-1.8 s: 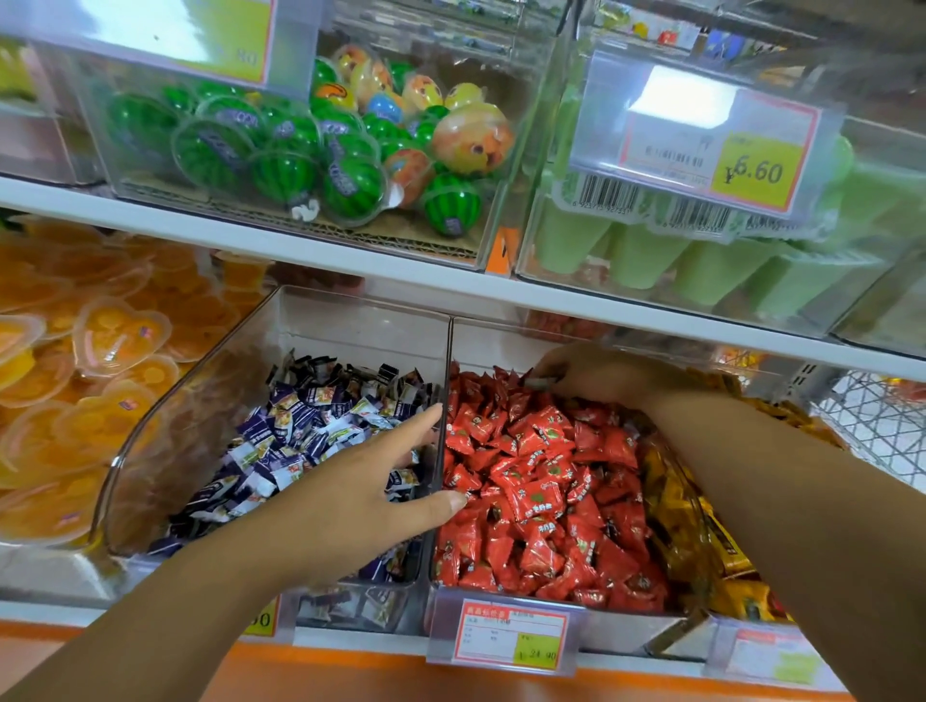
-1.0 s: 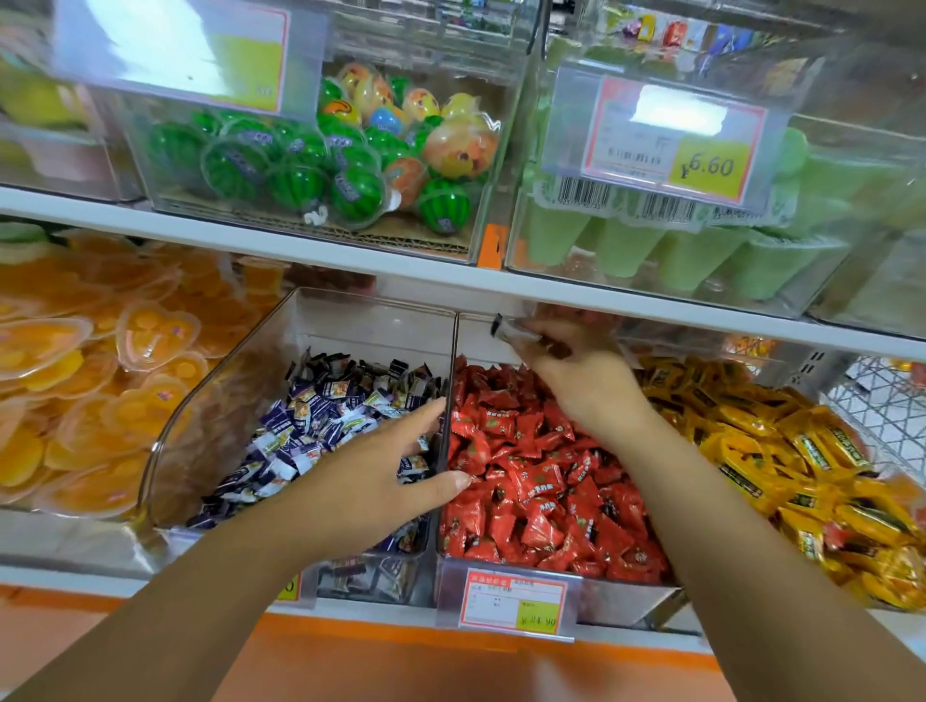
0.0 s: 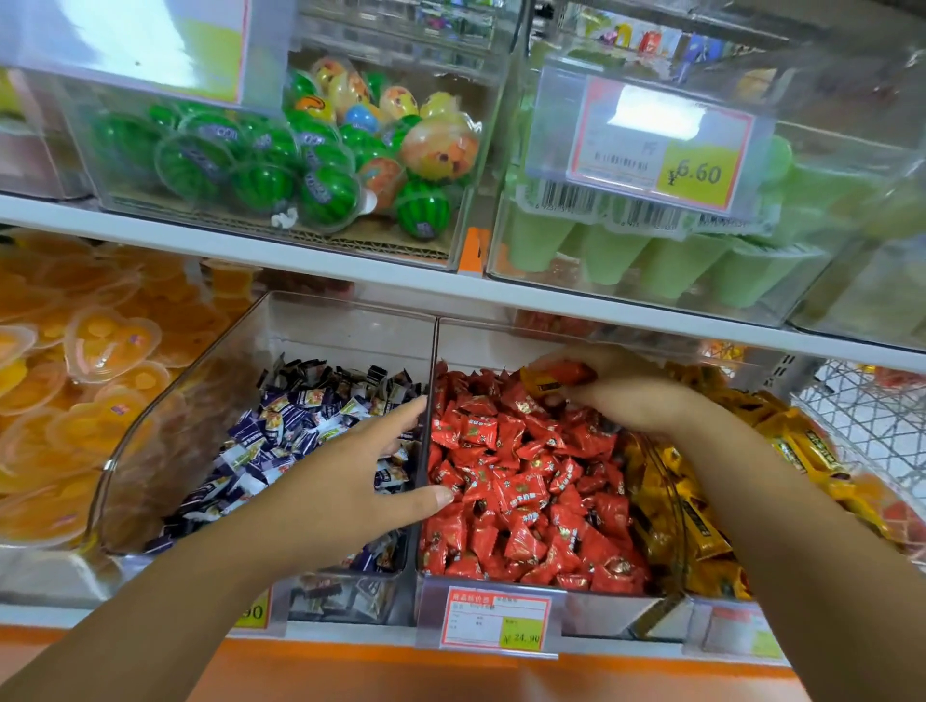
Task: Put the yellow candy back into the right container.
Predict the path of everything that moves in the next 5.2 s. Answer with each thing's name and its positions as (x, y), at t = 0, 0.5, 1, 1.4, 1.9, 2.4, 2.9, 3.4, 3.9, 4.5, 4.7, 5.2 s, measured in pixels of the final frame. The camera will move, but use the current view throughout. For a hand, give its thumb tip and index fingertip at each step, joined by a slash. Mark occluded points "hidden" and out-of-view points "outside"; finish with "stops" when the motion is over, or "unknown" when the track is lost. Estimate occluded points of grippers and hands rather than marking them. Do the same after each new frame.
yellow wrapped candy: (550, 378) (489, 411) (398, 404) (405, 435) (406, 430) (409, 427) (410, 427) (411, 429) (405, 447) stops
blue and white candy: hidden hidden hidden hidden hidden (509, 429) (509, 429) (517, 424) (464, 340) hidden hidden hidden
left hand: (455, 499)/(434, 380) (495, 442)/(494, 360) (436, 403)/(415, 409) (449, 423)/(397, 452) (448, 432)/(413, 446) (448, 433)/(448, 383) (448, 434)/(449, 383) (445, 434)/(449, 386) (454, 458)/(439, 379) (443, 460)/(432, 391) stops
right hand: (560, 393)/(531, 366) (492, 420)/(487, 369) (496, 425)/(489, 387) (537, 412)/(515, 406) (505, 402)/(489, 361) (576, 429)/(544, 397) (517, 410)/(499, 395) (525, 410)/(521, 409) (486, 332)/(477, 323) (477, 484)/(451, 433) (503, 426)/(491, 391) (518, 477)/(510, 457)

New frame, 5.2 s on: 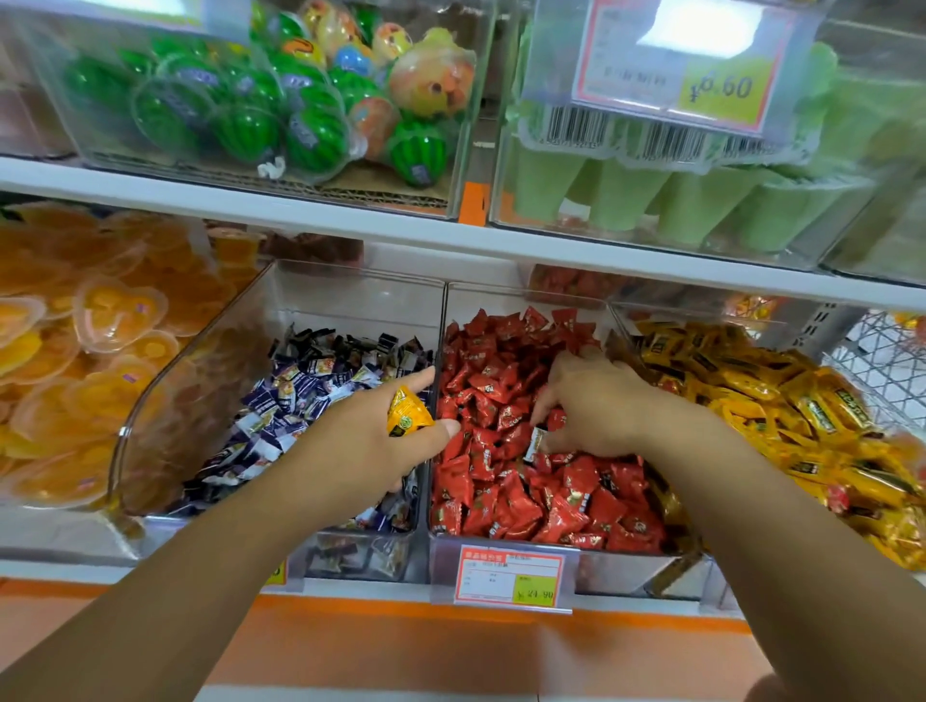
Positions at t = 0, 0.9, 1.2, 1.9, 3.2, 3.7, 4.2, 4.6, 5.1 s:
blue and white candy: hidden hidden hidden hidden hidden hidden (482, 406) (458, 332) hidden
right hand: (531, 440)/(523, 421) (496, 384)/(473, 360) (503, 547)/(457, 462) (508, 365)/(514, 330) (488, 432)/(472, 409) (452, 475)/(435, 440) (474, 422)/(472, 423) (448, 344)/(433, 334) (449, 479)/(438, 450)

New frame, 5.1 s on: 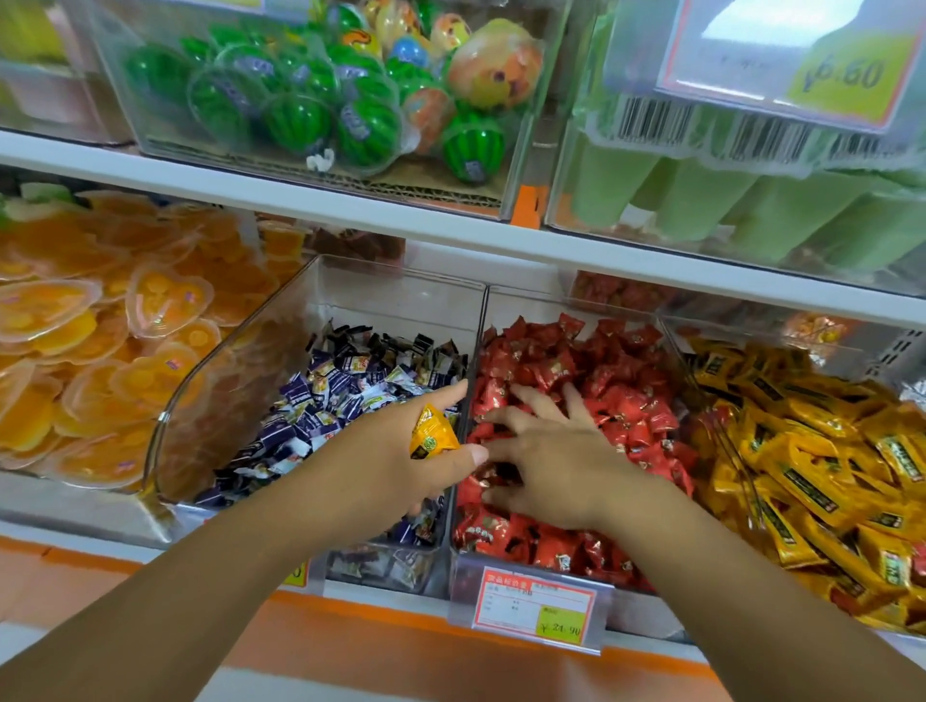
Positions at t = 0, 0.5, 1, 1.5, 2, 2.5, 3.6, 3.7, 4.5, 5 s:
blue and white candy: hidden hidden hidden (574, 407) (535, 454) (537, 439) (515, 462) (527, 449) hidden hidden
blue and white candy: hidden hidden hidden (514, 495) (514, 495) (514, 495) (496, 487) (500, 475) hidden hidden
right hand: (478, 492)/(467, 459) (491, 447)/(484, 417) (485, 461)/(476, 430) (561, 429)/(556, 400) (571, 408)/(558, 391) (533, 448)/(515, 438) (485, 487)/(478, 466) (487, 469)/(488, 460) (492, 353)/(474, 311) (557, 561)/(488, 476)

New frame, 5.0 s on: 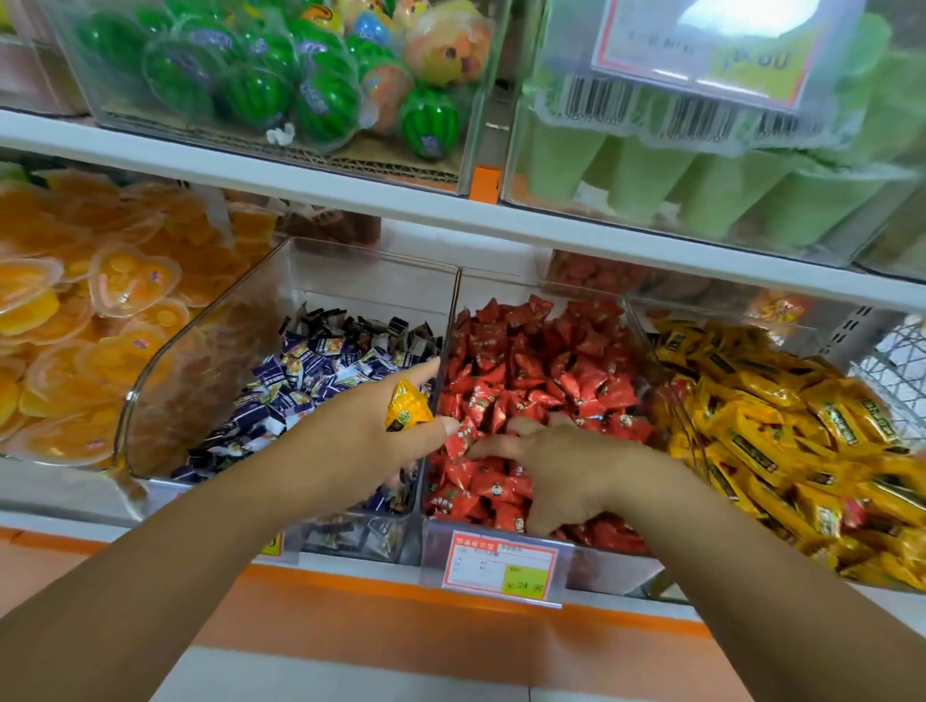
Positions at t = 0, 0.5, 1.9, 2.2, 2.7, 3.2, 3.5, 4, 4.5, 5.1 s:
yellow wrapped candy: (408, 405) (405, 406) (406, 406) (406, 405) (406, 406) (407, 404) (406, 408) (411, 398) (424, 381) (417, 393)
yellow wrapped candy: hidden (580, 485) (516, 449) (507, 441) (511, 431) (516, 420) (518, 414) (618, 386) (787, 368) hidden
yellow wrapped candy: hidden hidden (480, 394) (480, 394) (476, 394) (493, 427) (502, 423) (595, 381) (774, 350) hidden
yellow wrapped candy: hidden hidden (479, 456) (479, 456) (479, 456) (489, 474) (477, 432) (549, 376) (729, 338) hidden
left hand: (458, 421)/(447, 343) (456, 418)/(449, 340) (455, 419)/(446, 342) (455, 420)/(444, 342) (456, 421)/(445, 344) (460, 420)/(448, 344) (460, 424)/(448, 349) (466, 412)/(453, 345) (475, 391)/(456, 335) (468, 409)/(447, 342)
right hand: (526, 527)/(461, 450) (507, 446)/(498, 403) (526, 459)/(515, 441) (504, 460)/(488, 431) (462, 409)/(466, 388) (461, 450)/(499, 450) (480, 465)/(496, 429) (551, 406)/(562, 410) (740, 364)/(762, 343) (667, 335)/(642, 326)

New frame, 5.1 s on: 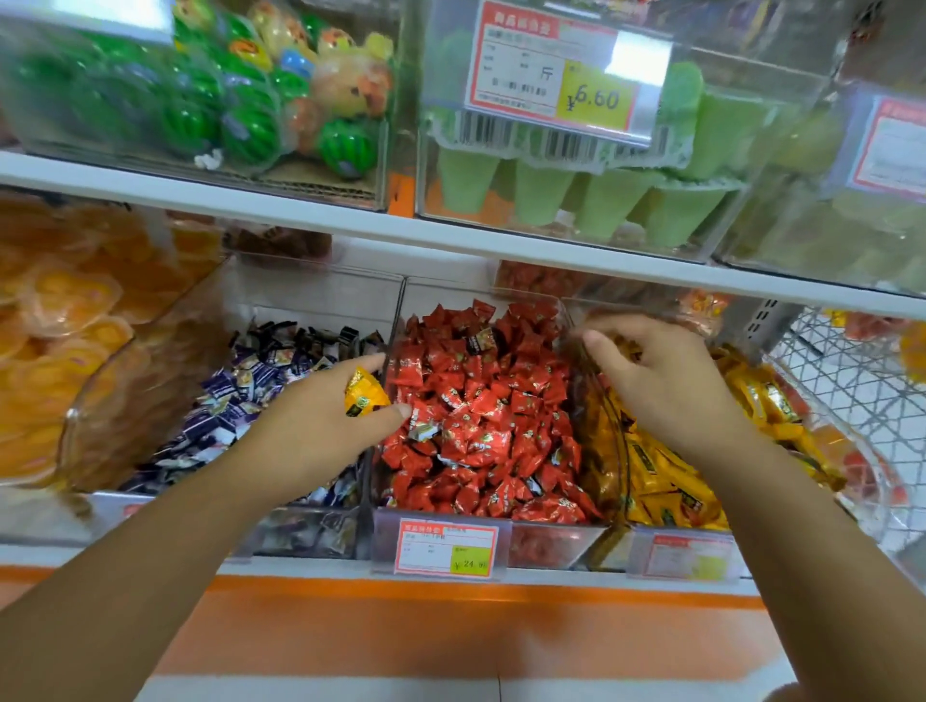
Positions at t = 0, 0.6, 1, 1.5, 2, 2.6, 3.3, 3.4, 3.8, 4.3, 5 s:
yellow wrapped candy: (365, 394) (350, 414) (350, 423) stops
blue and white candy: (424, 430) (435, 347) hidden hidden hidden hidden hidden hidden hidden hidden hidden
blue and white candy: hidden hidden hidden (453, 448) (453, 362) hidden hidden hidden hidden hidden hidden
blue and white candy: hidden hidden hidden hidden hidden hidden hidden (447, 395) (421, 430) (436, 405) (429, 366)
left hand: (411, 405)/(392, 345) (407, 429)/(394, 371) (401, 442)/(398, 377) (402, 438)/(394, 374) (400, 440)/(395, 374) (400, 442)/(395, 374) (401, 442)/(397, 379) (399, 441)/(396, 378) (402, 438)/(391, 374) (402, 436)/(397, 373) (400, 436)/(389, 371)
right hand: (585, 329)/(565, 322) (420, 353)/(431, 357) (437, 417)/(421, 409) (474, 386)/(463, 365) (450, 362)/(447, 360) (535, 506)/(477, 466) (451, 404)/(438, 342) (445, 412)/(424, 337) (454, 432)/(442, 423) (444, 407)/(444, 406) (439, 356)/(430, 346)

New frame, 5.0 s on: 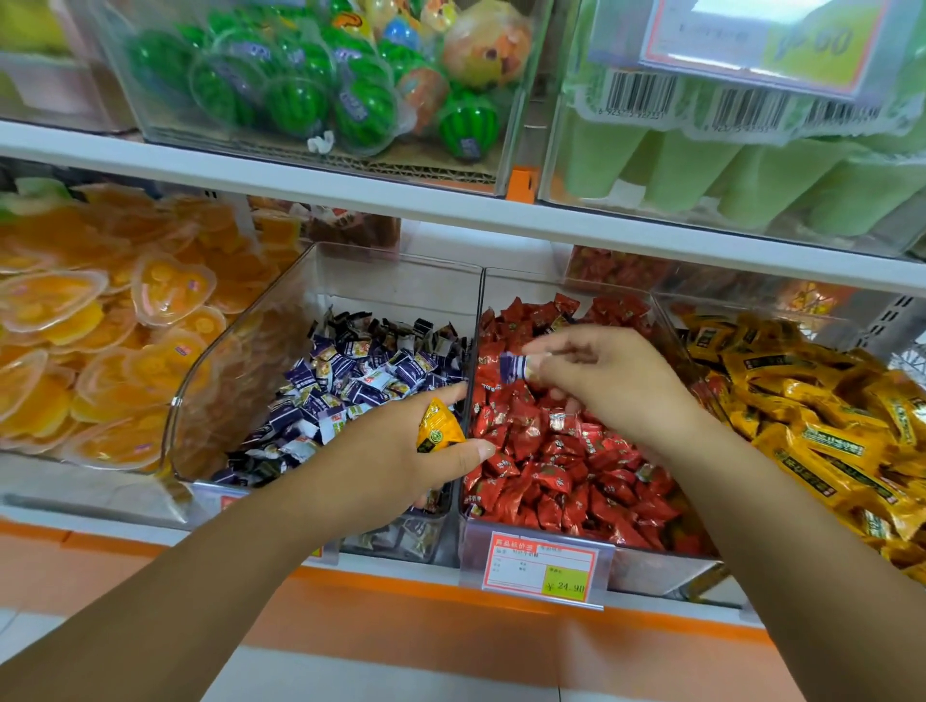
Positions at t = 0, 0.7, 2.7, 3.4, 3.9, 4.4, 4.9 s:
yellow wrapped candy: (438, 427) (438, 428) (437, 427) (436, 425) (432, 430) (432, 431) (390, 378)
blue and white candy: hidden hidden (592, 455) (603, 374) (493, 434) stops
yellow wrapped candy: hidden hidden hidden hidden (581, 382) (573, 419) (575, 380)
left hand: (491, 444)/(474, 371) (492, 444)/(477, 370) (484, 440)/(463, 402) (492, 447)/(479, 380) (486, 455)/(473, 378) (482, 446)/(474, 388) (463, 395)/(452, 336)
right hand: (528, 357)/(519, 345) (556, 336)/(557, 337) (596, 484)/(573, 395) (573, 406)/(567, 368) (571, 385)/(550, 342) (553, 394)/(538, 373) (571, 403)/(555, 365)

